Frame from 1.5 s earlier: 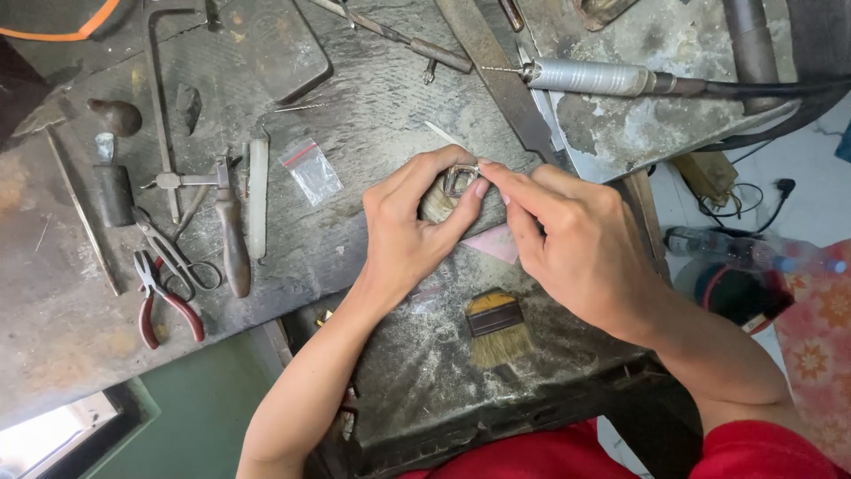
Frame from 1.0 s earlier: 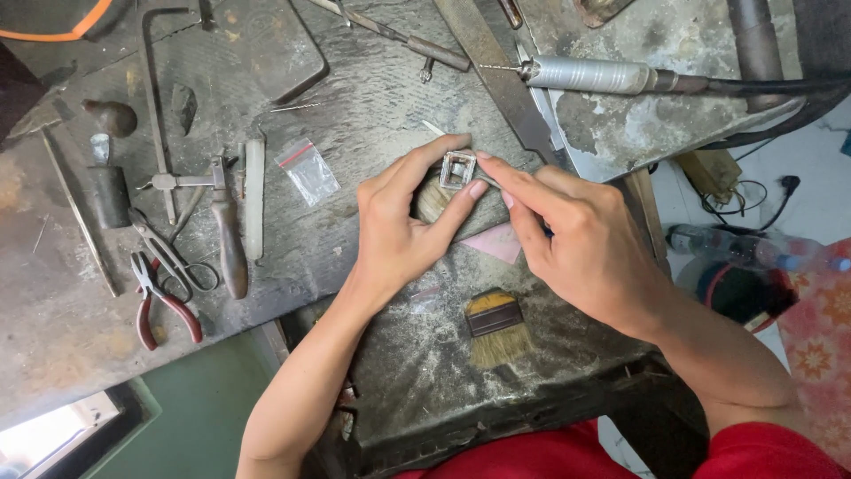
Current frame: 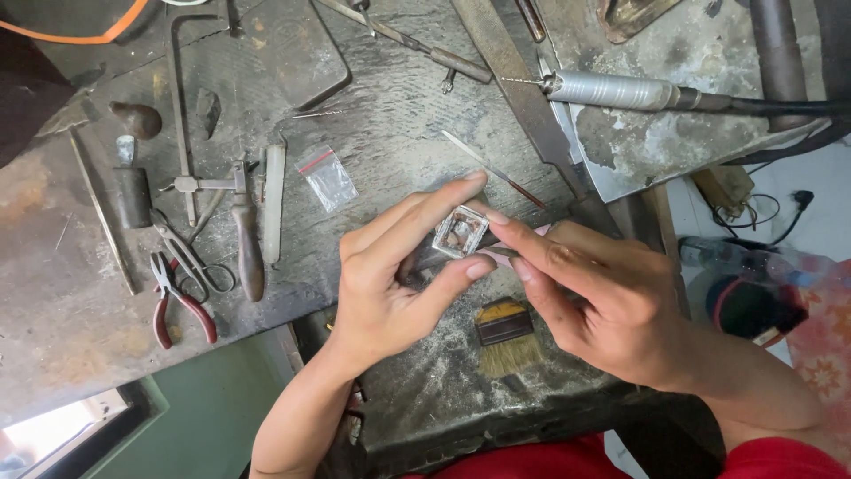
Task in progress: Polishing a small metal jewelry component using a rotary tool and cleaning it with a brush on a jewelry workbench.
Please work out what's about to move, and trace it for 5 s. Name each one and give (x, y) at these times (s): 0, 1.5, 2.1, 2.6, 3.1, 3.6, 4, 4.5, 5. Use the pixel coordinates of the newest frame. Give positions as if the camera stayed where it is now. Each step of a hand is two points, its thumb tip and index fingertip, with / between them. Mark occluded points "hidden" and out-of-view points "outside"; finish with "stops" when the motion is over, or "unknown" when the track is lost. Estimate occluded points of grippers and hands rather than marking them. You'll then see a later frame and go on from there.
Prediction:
square silver ring setting: (460, 233) (355, 231) (333, 237) (328, 238) stops
small clear zip bag with red stripe: (327, 178) (327, 178) (327, 178) (327, 178) (327, 178) (327, 178) (367, 217) (431, 277) (431, 284)
thin needle file with dark red handle: (501, 251) (556, 270) (559, 274) (553, 284) (552, 294) (294, 143) (315, 205) (457, 290) (455, 309)
left hand: (489, 259)/(475, 182) (375, 249)/(355, 214) (348, 250)/(326, 223) (375, 260)/(345, 220) (398, 282)/(370, 250) (383, 300)/(381, 288) (332, 294)/(334, 296) (413, 298)/(417, 293) (433, 306)/(437, 300)
right hand: (526, 260)/(501, 222) (561, 277)/(545, 239) (565, 281)/(555, 235) (545, 289)/(537, 235) (525, 304)/(523, 246) (312, 166)/(308, 141) (334, 214)/(339, 216) (437, 288)/(460, 289) (430, 314)/(455, 304)

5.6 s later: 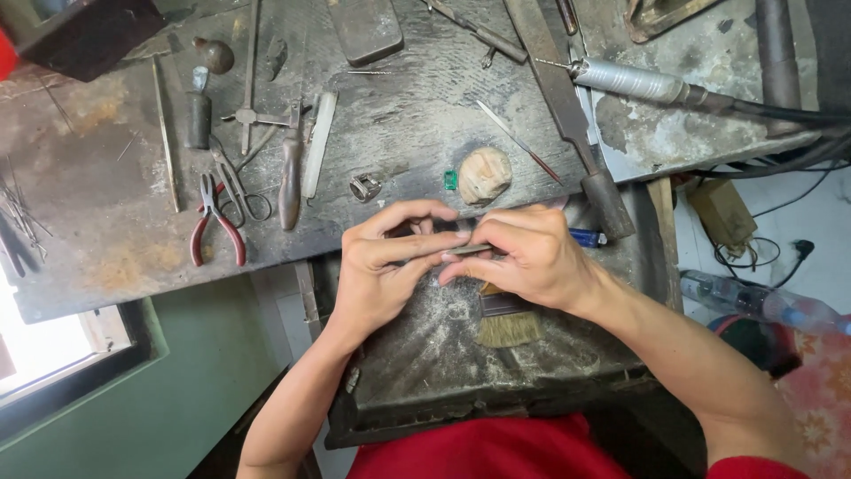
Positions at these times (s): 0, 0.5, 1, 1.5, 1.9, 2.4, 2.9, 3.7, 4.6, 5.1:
square silver ring setting: (364, 186) (364, 186) (364, 186) (364, 186) (364, 186) (364, 186) (394, 185) (485, 138) (495, 145) (493, 142)
silver rotary tool handpiece: (637, 82) (637, 82) (637, 82) (637, 82) (637, 82) (637, 82) (637, 82) (637, 82) (634, 82) (683, 155)
thin needle file with dark red handle: (472, 249) (467, 250) (470, 256) (475, 268) (480, 257) (482, 251) hidden hidden (545, 298) (545, 298)
left hand: (458, 249)/(465, 239) (453, 252)/(461, 235) (449, 256)/(446, 256) (462, 270)/(459, 274) (461, 257)/(459, 264) (327, 145)/(309, 117) (414, 195)/(394, 165) (483, 153)/(490, 109) (485, 143)/(494, 137) (490, 142)/(501, 105)
right hand: (445, 263)/(473, 253) (458, 257)/(461, 253) (470, 260)/(462, 255) (469, 271)/(461, 271) (471, 259)/(465, 253) (473, 253)/(460, 238) (488, 287)/(468, 291) (527, 324)/(521, 319) (627, 105)/(635, 83) (684, 150)/(754, 123)

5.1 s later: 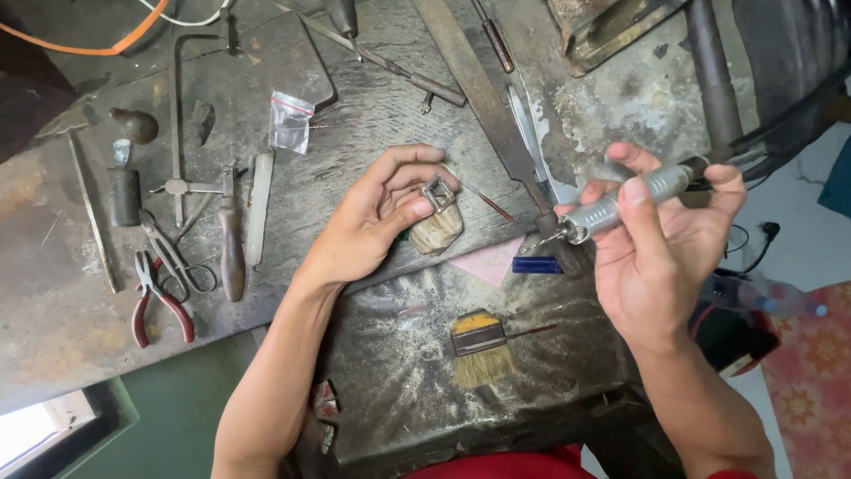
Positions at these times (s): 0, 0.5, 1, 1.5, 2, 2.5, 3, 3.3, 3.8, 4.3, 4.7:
silver rotary tool handpiece: (628, 200) (606, 164) (567, 182) (557, 186) (555, 183) (554, 183) (551, 181) stops
left hand: (431, 200)/(440, 159) (430, 199)/(439, 182) (431, 194)/(444, 185) (431, 194)/(442, 184) (430, 192)/(440, 185) (431, 194)/(442, 184) (430, 191)/(438, 186) (430, 192)/(429, 193) stops
right hand: (629, 193)/(694, 165) (602, 164)/(636, 123) (541, 192)/(597, 176) (529, 192)/(585, 177) (528, 189)/(584, 173) (527, 190)/(583, 171) (522, 186)/(580, 168) (510, 185)/(568, 160) stops

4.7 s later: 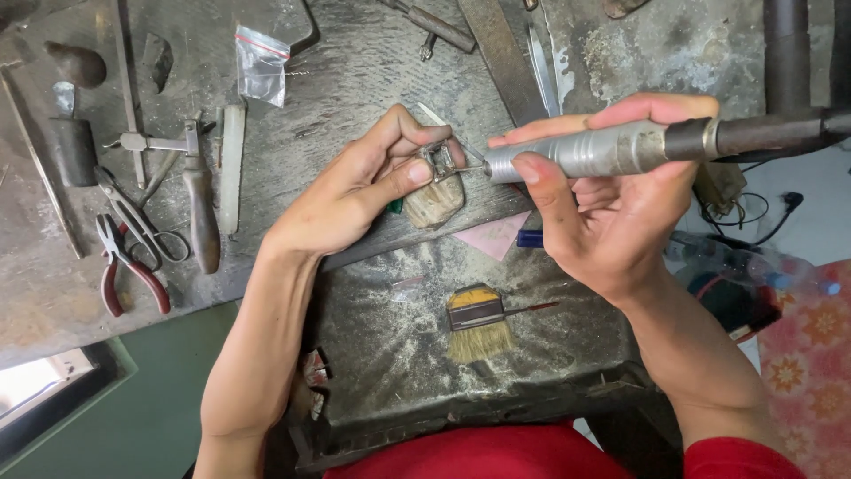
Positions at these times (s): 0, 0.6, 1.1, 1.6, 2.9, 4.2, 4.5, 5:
silver rotary tool handpiece: (578, 154) (581, 148) (583, 147) (627, 173) (575, 186) (570, 175) (570, 174) (605, 194)
left hand: (428, 165)/(429, 162) (431, 166)/(428, 165) (433, 165)/(427, 163) (425, 167)/(440, 149) (434, 162)/(421, 165) (434, 163)/(411, 168) (435, 164)/(412, 168) (433, 165)/(430, 164)
right hand: (528, 160)/(600, 132) (529, 154)/(604, 125) (529, 154)/(605, 122) (602, 181)/(682, 156) (528, 194)/(604, 165) (519, 183)/(588, 143) (518, 180)/(594, 141) (540, 189)/(636, 163)

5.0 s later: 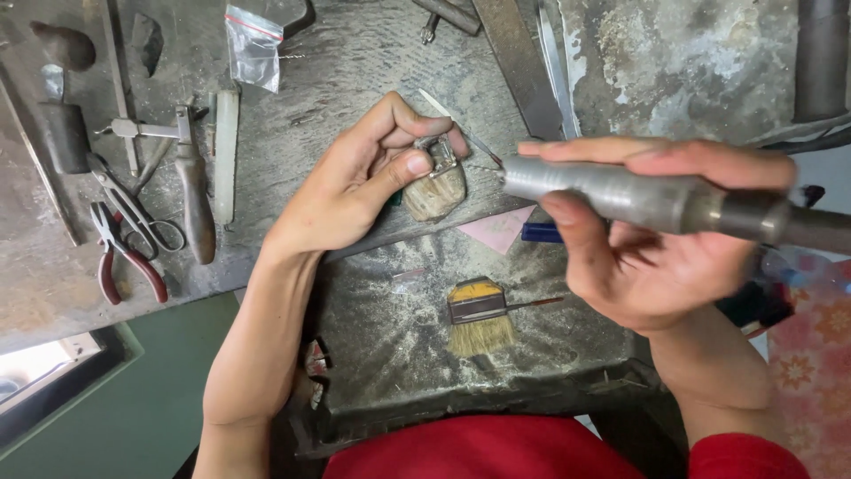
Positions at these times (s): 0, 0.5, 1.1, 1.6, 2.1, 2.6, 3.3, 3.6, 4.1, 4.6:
silver rotary tool handpiece: (612, 193) (620, 193) (601, 194) (585, 190) (564, 199) (563, 191) (568, 189) (597, 211) (572, 197) (567, 192)
left hand: (429, 157)/(427, 155) (426, 160)/(432, 148) (425, 158)/(435, 148) (426, 158)/(435, 148) (426, 156)/(413, 159) (426, 158)/(409, 160) (427, 158)/(420, 162) (427, 158)/(421, 159) (427, 158)/(418, 159) (426, 158)/(413, 161)
right hand: (542, 186)/(647, 161) (572, 190)/(670, 171) (548, 196)/(637, 171) (528, 192)/(628, 166) (502, 200)/(579, 164) (499, 188)/(595, 150) (505, 187)/(587, 158) (534, 205)/(633, 182) (520, 195)/(607, 170) (496, 190)/(580, 150)

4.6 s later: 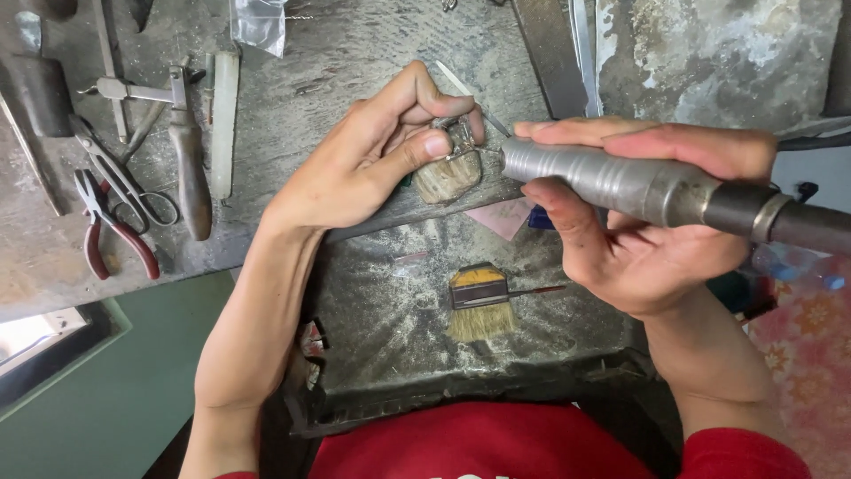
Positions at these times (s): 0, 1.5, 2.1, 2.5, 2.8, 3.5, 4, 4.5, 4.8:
silver rotary tool handpiece: (606, 181) (613, 194) (598, 186) (599, 183) (599, 187) (607, 189) (595, 183) (600, 182) (741, 171)
right hand: (526, 175)/(626, 136) (548, 193)/(657, 167) (521, 179)/(617, 143) (521, 179)/(617, 148) (520, 186)/(618, 157) (536, 189)/(636, 159) (519, 178)/(611, 147) (525, 180)/(613, 148) (710, 172)/(807, 125)

